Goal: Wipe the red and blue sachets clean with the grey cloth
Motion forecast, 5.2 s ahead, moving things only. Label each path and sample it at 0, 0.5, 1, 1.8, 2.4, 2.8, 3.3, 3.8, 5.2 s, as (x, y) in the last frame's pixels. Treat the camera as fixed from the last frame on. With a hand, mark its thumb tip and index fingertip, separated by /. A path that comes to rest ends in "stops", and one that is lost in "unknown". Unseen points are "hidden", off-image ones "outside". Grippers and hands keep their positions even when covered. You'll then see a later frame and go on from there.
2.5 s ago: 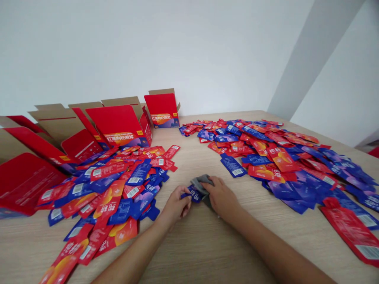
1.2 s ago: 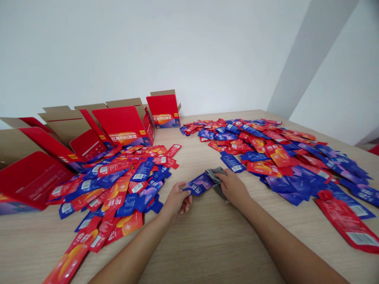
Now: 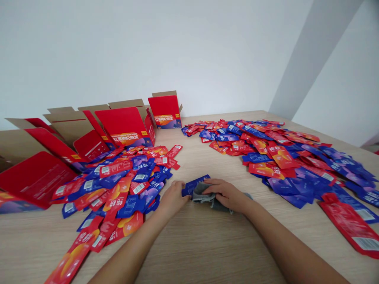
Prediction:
grey cloth: (207, 196) (195, 190) (208, 178) (203, 181) (214, 174) (204, 181) (204, 180) (204, 185) (221, 171)
blue sachet: (196, 185) (202, 185) (199, 190) (198, 192) (202, 190) (198, 191) (199, 191) (197, 194) hidden
left hand: (188, 195)/(186, 186) (195, 194)/(195, 201) (194, 194)/(192, 201) (195, 193)/(192, 199) (188, 194)/(194, 188) (195, 191)/(189, 186) (194, 194)/(190, 188) (194, 194)/(189, 187) (197, 168)/(196, 170)
right hand: (219, 194)/(202, 194) (204, 198)/(189, 188) (218, 187)/(204, 176) (213, 188)/(202, 180) (221, 182)/(210, 170) (214, 189)/(204, 180) (215, 189)/(203, 181) (213, 193)/(201, 186) (227, 175)/(218, 167)

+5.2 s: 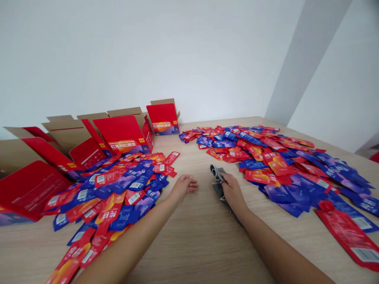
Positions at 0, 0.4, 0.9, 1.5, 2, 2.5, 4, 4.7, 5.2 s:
grey cloth: (218, 178) (222, 177) (222, 176) (203, 186) (212, 183) (215, 184) (221, 181) (201, 192) (199, 193)
red sachet: (215, 153) (215, 153) (208, 167) (194, 195) (198, 195) (196, 193) (197, 197) (193, 198) (194, 203)
left hand: (194, 176)/(192, 178) (216, 153)/(217, 157) unknown
right hand: (224, 183)/(215, 174) (227, 179)/(221, 170) (228, 178)/(222, 169) (210, 193)/(202, 182) (220, 188)/(209, 181) (222, 187)/(212, 179) (229, 183)/(219, 173) (210, 198)/(199, 187) (205, 199)/(195, 193)

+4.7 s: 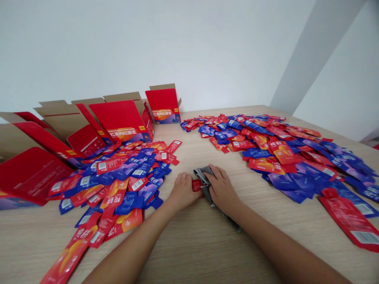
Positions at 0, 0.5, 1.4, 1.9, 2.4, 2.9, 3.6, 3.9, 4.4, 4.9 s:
grey cloth: (204, 179) (202, 180) (200, 179) (218, 172) (228, 169) (228, 166) (213, 169) (201, 176) (201, 178) (205, 175)
red sachet: (197, 185) (198, 189) (195, 188) (169, 157) hidden hidden hidden hidden hidden hidden
red sachet: (218, 144) (218, 144) (218, 144) (218, 144) (218, 144) (211, 156) (198, 182) (195, 186) (195, 189) (199, 188)
left hand: (200, 189)/(195, 184) (195, 180)/(196, 181) (193, 177)/(192, 180) (162, 160)/(163, 163) (208, 158)/(207, 157) (226, 135)/(222, 135) (198, 180)/(196, 182) (200, 185)/(197, 186) (201, 189)/(198, 191) (201, 186)/(197, 191)
right hand: (213, 185)/(203, 174) (208, 185)/(198, 179) (213, 184)/(200, 174) (228, 175)/(218, 167) (232, 167)/(225, 158) (235, 165)/(229, 156) (219, 176)/(210, 163) (213, 184)/(201, 173) (212, 184)/(201, 177) (213, 182)/(204, 174)

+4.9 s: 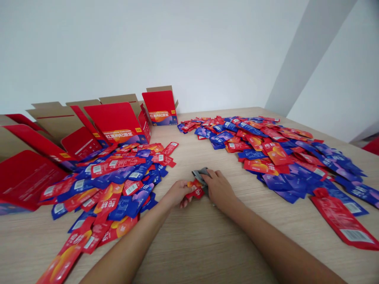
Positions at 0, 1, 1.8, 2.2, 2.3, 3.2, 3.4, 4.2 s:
grey cloth: (201, 177) (202, 176) (198, 181) (200, 181) (195, 186) (212, 173) (214, 173) (222, 165)
red sachet: (195, 190) (196, 188) (193, 189) (194, 188) (201, 181) (191, 176) (147, 156) hidden
left hand: (197, 188)/(193, 193) (198, 188)/(193, 182) (196, 187)/(192, 181) (197, 187)/(192, 181) (196, 188)/(192, 180) (188, 178)/(186, 180) (154, 161)/(151, 163) (219, 148)/(224, 143)
right hand: (210, 184)/(201, 176) (212, 183)/(202, 177) (210, 187)/(198, 179) (210, 188)/(201, 179) (207, 189)/(196, 181) (221, 179)/(210, 171) (224, 177)/(213, 169) (227, 166)/(220, 158)

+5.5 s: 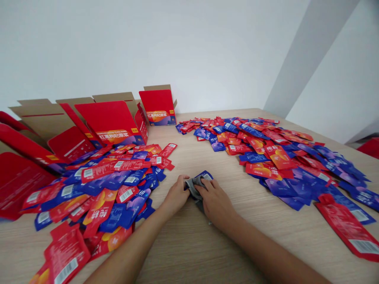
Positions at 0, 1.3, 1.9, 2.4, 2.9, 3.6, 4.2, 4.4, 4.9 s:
grey cloth: (195, 188) (208, 178) (207, 180) (195, 186) (209, 176) (218, 173) (210, 174) (193, 191) (203, 181)
blue sachet: (200, 179) (197, 189) (198, 192) (197, 186) (197, 186) (200, 181) (199, 189) (198, 186) (197, 194)
left hand: (191, 189)/(191, 179) (193, 198)/(194, 193) (196, 196)/(191, 195) (193, 195)/(190, 196) (193, 191)/(190, 191) (187, 189)/(190, 185) (192, 198)/(189, 183) (193, 198)/(191, 183) (192, 199)/(192, 186)
right hand: (205, 194)/(196, 184) (216, 186)/(207, 178) (217, 184)/(207, 176) (205, 195)/(193, 187) (220, 186)/(207, 175) (225, 180)/(214, 167) (222, 185)/(209, 174) (204, 199)/(191, 190) (215, 190)/(202, 180)

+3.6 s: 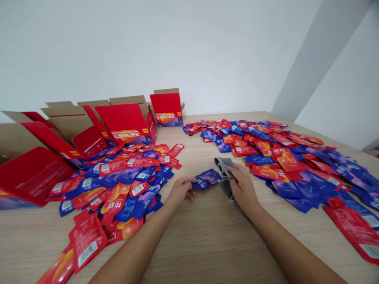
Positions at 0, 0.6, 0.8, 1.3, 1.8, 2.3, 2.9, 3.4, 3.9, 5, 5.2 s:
grey cloth: (224, 172) (216, 173) (200, 189) (209, 179) (216, 178) (221, 176) (227, 171) (228, 171) (210, 178) (202, 183) (207, 181)
blue sachet: (207, 179) (206, 187) (204, 184) (203, 190) (203, 190) hidden hidden hidden hidden hidden hidden
blue sachet: (223, 146) (223, 146) (223, 146) (223, 146) (223, 146) (223, 146) (225, 146) (224, 152) (209, 206) (216, 187) (204, 189)
blue sachet: hidden hidden hidden hidden hidden hidden hidden (215, 145) hidden (223, 159) (223, 159)
left hand: (194, 186)/(197, 183) (199, 195)/(196, 182) (199, 195)/(197, 181) (199, 196)/(198, 184) (203, 191)/(200, 190) (171, 165)/(171, 165) (227, 153)/(223, 144) (227, 159)/(223, 150) (211, 200)/(211, 193) (200, 186)/(203, 183) (201, 184)/(203, 182)
right hand: (231, 179)/(220, 167) (228, 184)/(215, 173) (210, 197)/(197, 188) (221, 189)/(208, 178) (227, 185)/(215, 174) (230, 182)/(219, 171) (232, 173)/(226, 163) (233, 173)/(226, 164) (220, 187)/(208, 175) (214, 194)/(200, 180) (216, 189)/(204, 179)

